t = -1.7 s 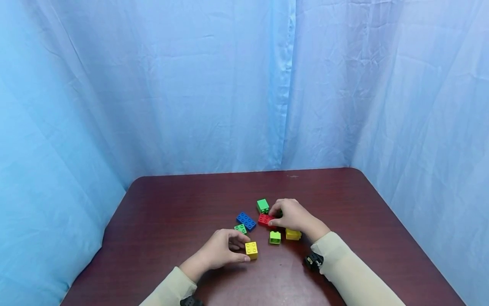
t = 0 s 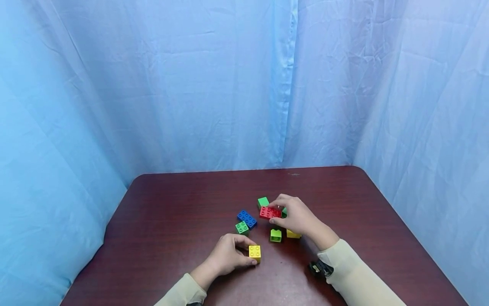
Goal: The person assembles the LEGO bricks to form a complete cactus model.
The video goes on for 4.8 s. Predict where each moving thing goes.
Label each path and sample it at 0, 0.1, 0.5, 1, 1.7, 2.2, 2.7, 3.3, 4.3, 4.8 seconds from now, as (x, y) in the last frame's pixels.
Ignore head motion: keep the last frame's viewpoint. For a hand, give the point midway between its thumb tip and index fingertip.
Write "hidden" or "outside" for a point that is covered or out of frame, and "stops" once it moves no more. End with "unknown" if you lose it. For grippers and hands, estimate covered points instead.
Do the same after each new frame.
red rectangular LEGO brick: (270, 213) (270, 214) (269, 224) (265, 234) (261, 245) (261, 248) stops
right hand: (272, 213) (271, 215) (269, 224) (264, 235) (260, 245) (259, 248) (256, 248) (256, 249) (257, 248) (269, 229)

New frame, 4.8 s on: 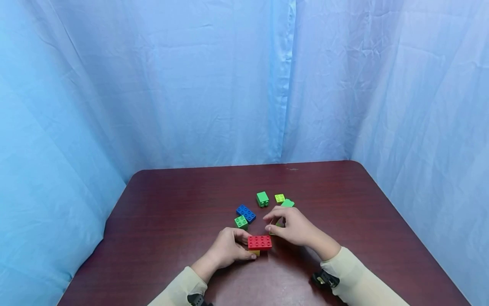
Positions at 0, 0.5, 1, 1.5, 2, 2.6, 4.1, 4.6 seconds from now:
lime green square LEGO brick: (274, 229) (274, 229) (273, 229) (276, 229) (278, 230) (276, 228) (260, 228) (255, 233)
right hand: (268, 223) (275, 221) (275, 226) (278, 229) (278, 230) (276, 228) (260, 229) (255, 234)

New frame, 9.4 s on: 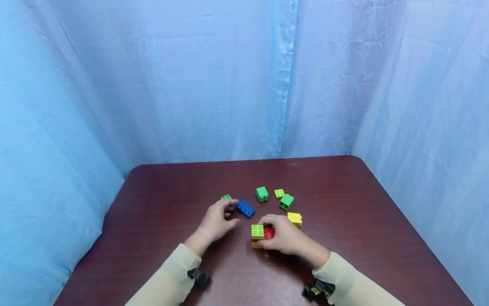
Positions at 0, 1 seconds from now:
left hand: (243, 210) (254, 214)

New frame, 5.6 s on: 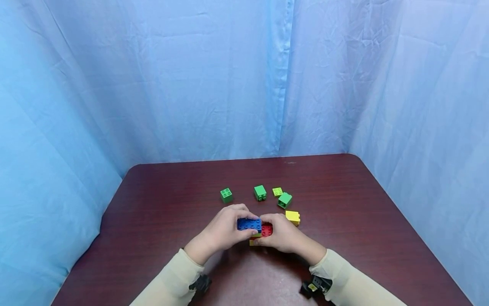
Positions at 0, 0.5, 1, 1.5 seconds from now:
left hand: (262, 225) (262, 225) (262, 225) (257, 215)

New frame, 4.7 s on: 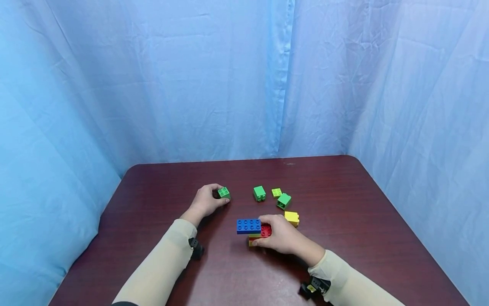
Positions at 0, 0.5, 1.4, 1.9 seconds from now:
green square LEGO brick: (224, 193) (223, 195) (227, 202) (228, 205)
left hand: (231, 195) (230, 196) (235, 205) (237, 208)

